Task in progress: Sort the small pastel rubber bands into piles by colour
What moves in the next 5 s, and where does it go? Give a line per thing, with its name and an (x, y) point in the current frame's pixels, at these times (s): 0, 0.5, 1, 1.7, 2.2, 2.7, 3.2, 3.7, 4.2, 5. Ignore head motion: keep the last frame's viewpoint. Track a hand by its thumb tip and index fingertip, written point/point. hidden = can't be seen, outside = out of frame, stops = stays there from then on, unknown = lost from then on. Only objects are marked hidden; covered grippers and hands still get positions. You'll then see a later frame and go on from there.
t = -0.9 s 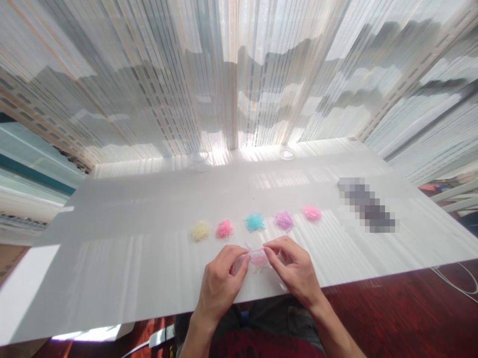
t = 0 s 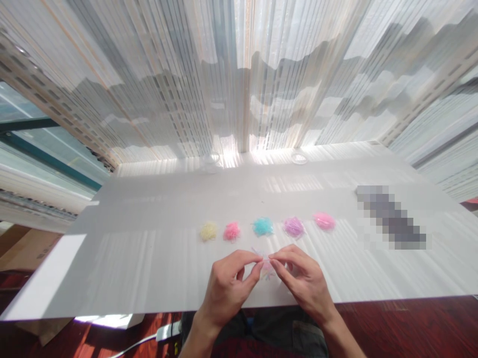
coral pink rubber band: (265, 260) (226, 220) (228, 218) (234, 218) hidden hidden hidden hidden hidden hidden
left hand: (259, 265)/(263, 264) (224, 222)/(226, 224) (223, 220)/(227, 222) (222, 218)/(235, 219) (234, 221)/(236, 222) (234, 220)/(236, 218) (253, 266)/(256, 258) (251, 262)/(256, 264) (256, 269)/(261, 266) (255, 264)/(259, 262)

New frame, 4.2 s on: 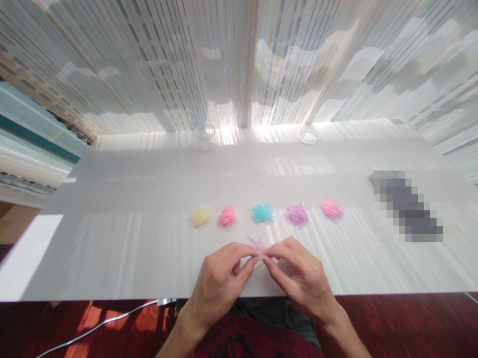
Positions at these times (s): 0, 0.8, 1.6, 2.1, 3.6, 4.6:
turquoise rubber band: (261, 256) (258, 251) (265, 213) hidden hidden hidden
light pink rubber band: hidden hidden hidden hidden (262, 259) (341, 209)
left hand: (254, 261)/(260, 258) (252, 254)/(257, 253) (253, 252)/(256, 250) (250, 261)/(253, 251) (255, 265)/(262, 265) (250, 255)/(252, 256)
right hand: (269, 259)/(264, 254) (267, 254)/(263, 255) (267, 214)/(267, 215) (275, 251)/(269, 245) (270, 260)/(264, 259) (344, 212)/(342, 212)

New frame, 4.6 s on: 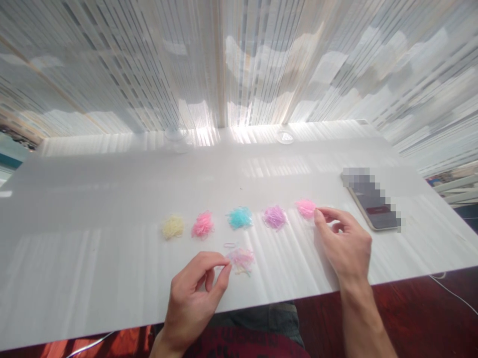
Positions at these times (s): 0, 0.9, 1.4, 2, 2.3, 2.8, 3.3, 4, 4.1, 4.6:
turquoise rubber band: hidden hidden hidden hidden (236, 259) (246, 210) hidden hidden hidden hidden
left hand: (225, 267)/(226, 268) (221, 265)/(222, 257) (227, 263)/(231, 262) (225, 270)/(233, 269) (227, 265)/(230, 258) (225, 262)/(230, 252) (225, 267)/(231, 259) (229, 261)/(234, 260) (230, 263)/(235, 261) (232, 271)/(238, 267)
right hand: (317, 212)/(315, 212) (267, 263)/(261, 258) (245, 265)/(239, 259) (245, 268)/(239, 259) (245, 263)/(239, 262) (250, 210)/(248, 212) (255, 260)/(249, 253) (250, 263)/(245, 257) (249, 263)/(245, 257) (249, 265)/(243, 264)

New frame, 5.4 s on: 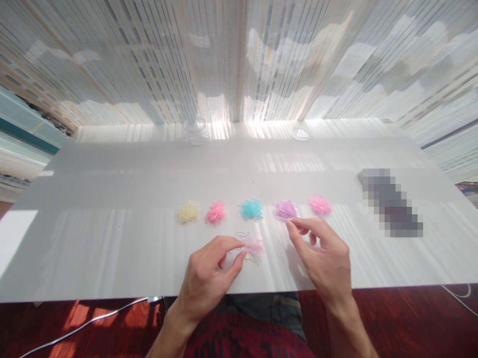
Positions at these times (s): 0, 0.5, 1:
right hand: (289, 226)/(287, 227) (300, 221)/(296, 219) (258, 248)/(252, 245)

